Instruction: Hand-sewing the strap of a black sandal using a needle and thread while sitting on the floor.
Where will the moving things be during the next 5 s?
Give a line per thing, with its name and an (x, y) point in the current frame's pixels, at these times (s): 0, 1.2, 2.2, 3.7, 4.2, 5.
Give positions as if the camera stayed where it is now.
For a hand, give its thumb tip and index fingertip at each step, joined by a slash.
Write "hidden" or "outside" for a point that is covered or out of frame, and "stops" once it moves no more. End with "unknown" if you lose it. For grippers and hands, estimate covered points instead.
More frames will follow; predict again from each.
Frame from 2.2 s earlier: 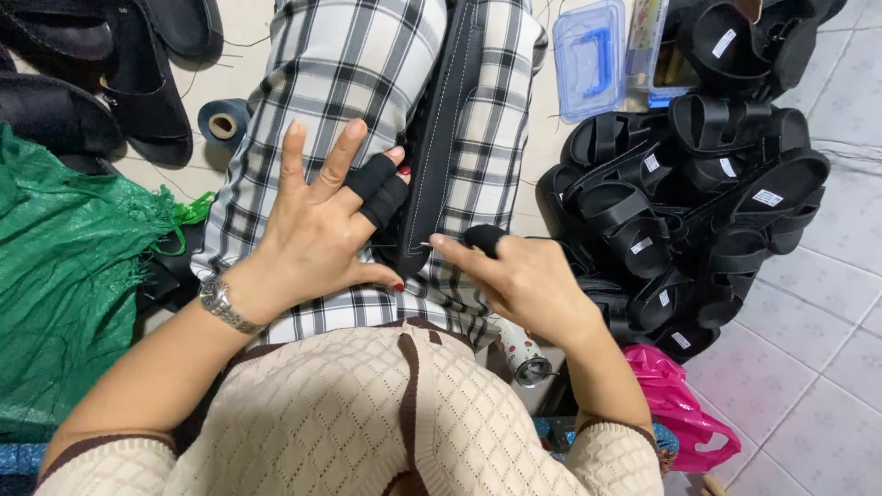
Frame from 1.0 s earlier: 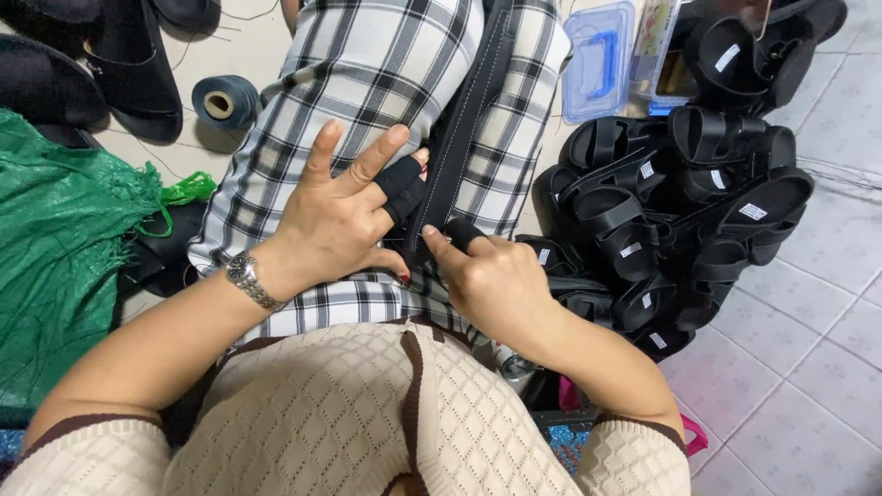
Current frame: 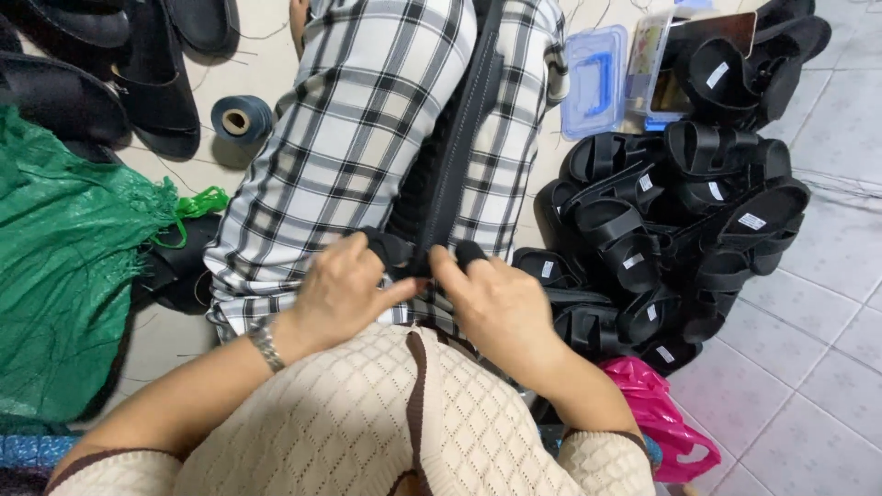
black sandal with white stitching: (449, 149) (451, 162) (455, 167) (460, 163) (460, 156) (457, 156)
sewing awl with wooden handle: hidden (450, 286) (520, 253) hidden hidden hidden
left hand: (414, 283)/(385, 267) (415, 298)/(407, 226) (405, 278)/(385, 250) (414, 308)/(434, 192) (408, 297)/(406, 208) (418, 289)/(394, 237)
right hand: (462, 281)/(441, 257) (471, 277)/(466, 271) (482, 262)/(477, 272) (480, 293)/(449, 251) (446, 275)/(441, 246) (516, 314)/(481, 274)

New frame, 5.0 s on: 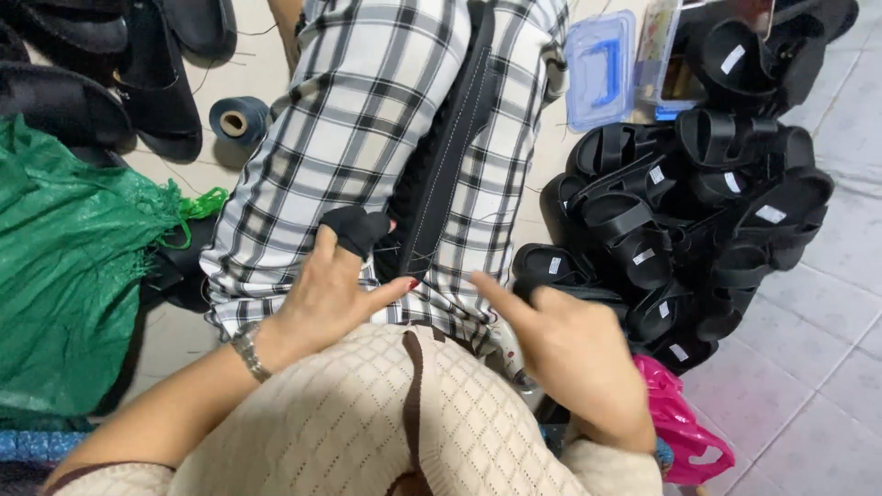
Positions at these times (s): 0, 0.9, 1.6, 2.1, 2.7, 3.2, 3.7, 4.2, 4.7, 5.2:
sewing awl with wooden handle: hidden (460, 290) hidden hidden hidden (490, 236) (467, 244) (444, 252) stops
thin sewing thread: (430, 258) (433, 261) (423, 259) (427, 260) (417, 259) (393, 275) (389, 254) (393, 253) (400, 253) (406, 252)
left hand: (410, 290)/(384, 237) (416, 289)/(409, 219) (338, 245)/(334, 217) (384, 262)/(386, 240) (371, 320)/(363, 325) (376, 307)/(332, 318) (277, 204)/(238, 125) (398, 303)/(430, 168) (401, 301)/(423, 184) (379, 274)/(361, 258)
right hand: (508, 315)/(470, 274) (473, 280)/(462, 264) (497, 252)/(492, 238) (511, 249)/(484, 238) (493, 279)/(488, 245) (455, 222)/(456, 235) (481, 275)/(457, 243) (469, 272)/(437, 242) (469, 281)/(434, 242) (449, 263)/(459, 259)

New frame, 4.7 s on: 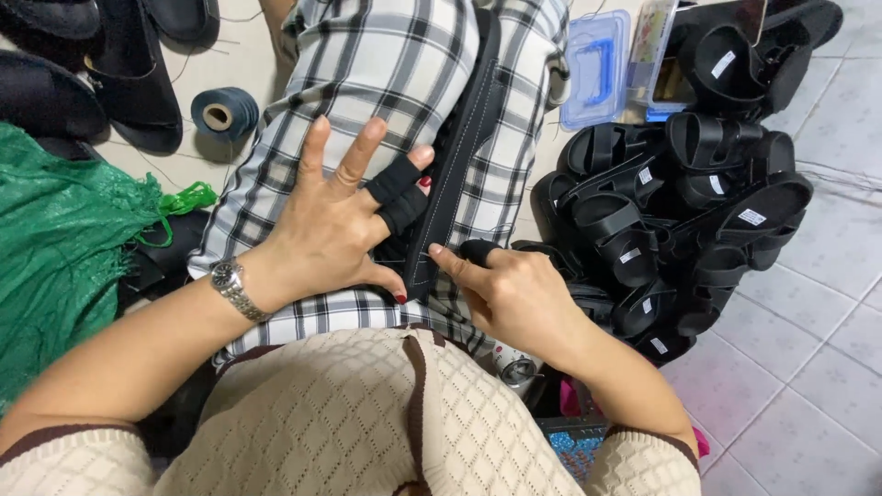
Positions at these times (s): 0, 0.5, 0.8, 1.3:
black sandal with white stitching: (453, 163) (448, 172) (448, 172) (443, 178)
left hand: (399, 305)/(425, 187) (379, 280)/(360, 263) (375, 267)/(383, 251) (387, 255)/(361, 210)
right hand: (469, 286)/(435, 246) (450, 269)/(460, 264) (442, 273)/(456, 262) (474, 298)/(444, 257)

